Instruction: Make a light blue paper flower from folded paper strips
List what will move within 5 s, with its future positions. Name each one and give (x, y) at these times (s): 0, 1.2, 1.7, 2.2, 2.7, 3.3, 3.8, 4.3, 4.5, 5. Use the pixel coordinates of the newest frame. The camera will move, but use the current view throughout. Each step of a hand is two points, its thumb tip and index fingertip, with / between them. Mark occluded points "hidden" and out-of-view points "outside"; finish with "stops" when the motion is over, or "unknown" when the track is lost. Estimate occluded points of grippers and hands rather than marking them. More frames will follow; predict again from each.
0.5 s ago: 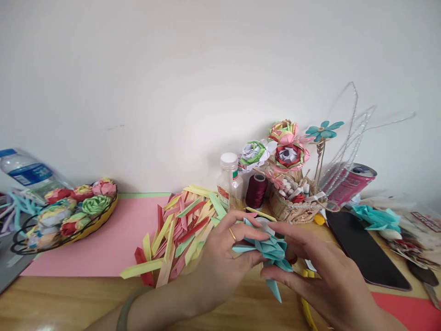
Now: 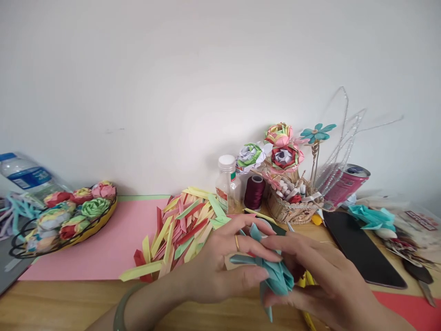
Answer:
light blue paper flower: (273, 270) (264, 260) (255, 242) (259, 249) (259, 244) (259, 250) (260, 258) (266, 278) stops
left hand: (270, 278)/(288, 263) (266, 264)/(282, 257) (253, 225)/(251, 227) (257, 231)/(251, 220) (255, 228)/(251, 225) (255, 248)/(262, 238) (261, 253)/(256, 253) (269, 261)/(262, 257) stops
right hand: (267, 288)/(262, 247) (269, 265)/(276, 270) (269, 258)/(266, 257) (265, 232)/(268, 250) (266, 230)/(261, 237) (272, 245)/(267, 243) (273, 252)/(273, 258) (263, 250)/(269, 253) (261, 250)/(267, 252) (260, 259)/(262, 258)

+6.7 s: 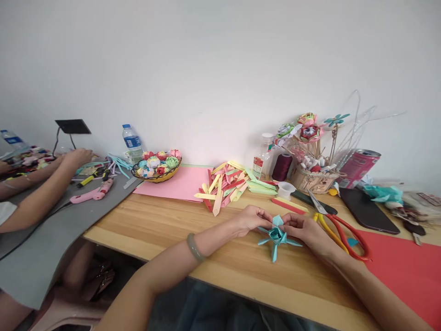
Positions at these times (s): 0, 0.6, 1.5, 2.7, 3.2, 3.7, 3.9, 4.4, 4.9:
light blue paper flower: (277, 234) (276, 233) (280, 228) (275, 211) (274, 213) (274, 214) (272, 212) (269, 217) (269, 222)
left hand: (278, 229)/(275, 224) (273, 228)/(271, 225) (283, 221)/(284, 208) (274, 212)/(268, 211) (270, 208)/(265, 209) (271, 206)/(264, 209) (272, 207)/(263, 208) (270, 208)/(261, 206) (273, 214)/(268, 209)
right hand: (277, 228)/(279, 228) (278, 226)/(277, 229) (292, 221)/(290, 225) (281, 216)/(276, 209) (280, 217)/(276, 210) (281, 218)/(276, 209) (286, 216)/(282, 208) (273, 203)/(270, 198) (268, 208)/(272, 207)

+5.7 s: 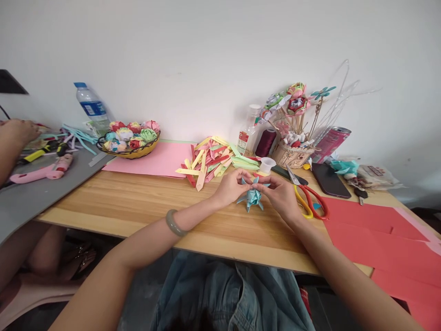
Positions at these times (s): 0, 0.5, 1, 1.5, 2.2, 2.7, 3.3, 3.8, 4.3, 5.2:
left hand: (256, 188)/(251, 181) (255, 188)/(253, 183) (255, 185)/(251, 183) (254, 183)/(255, 181) (254, 189)/(253, 184) (253, 191)/(252, 185) (255, 191)/(251, 184) (255, 192)/(253, 185) (250, 194)/(252, 190) (248, 190)/(250, 189)
right hand: (252, 185)/(257, 183) (253, 188)/(259, 187) (255, 188)/(256, 184) (257, 186)/(258, 180) (255, 188)/(259, 185) (254, 190)/(260, 187) stops

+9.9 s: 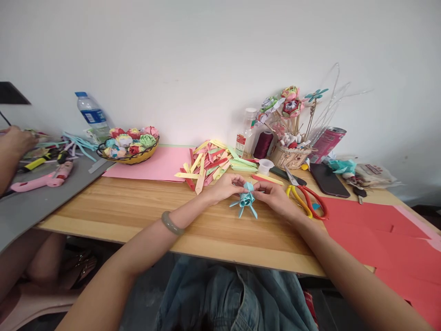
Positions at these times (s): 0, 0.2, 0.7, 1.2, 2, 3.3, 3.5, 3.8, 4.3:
light blue paper flower: (247, 200) (247, 198) (248, 194) (249, 191) (251, 200) stops
white plastic spool: (265, 167) (265, 167) (265, 167) (265, 167) (265, 167) (283, 161) (313, 146) (284, 161) (264, 174)
left hand: (253, 194)/(248, 187) (251, 189)/(250, 186) (252, 187)/(250, 184) (258, 201)/(251, 182) (262, 194)/(266, 188) (239, 171)/(242, 172) (236, 167)/(237, 170) (237, 159)/(235, 160) (240, 162)/(238, 163)

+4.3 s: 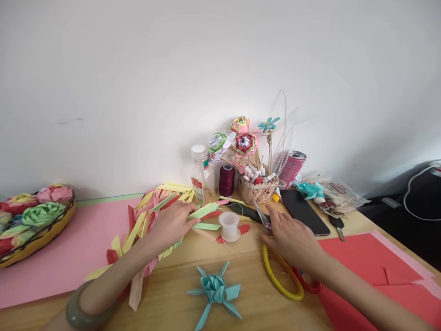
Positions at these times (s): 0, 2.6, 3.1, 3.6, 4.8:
red and yellow scissors: (283, 257) (311, 261) (310, 275) stops
black smartphone: (305, 212) (305, 212) (296, 199) hidden (309, 233)
pile of colorful folded paper strips: (156, 230) (157, 227) (161, 227) stops
left hand: (195, 216)/(196, 215) (150, 209)/(149, 184) (190, 202)/(194, 182) (204, 203)/(211, 188) (219, 226)/(226, 227)
right hand: (264, 229)/(265, 206) (289, 233)/(285, 222) (281, 221)/(278, 210) unknown

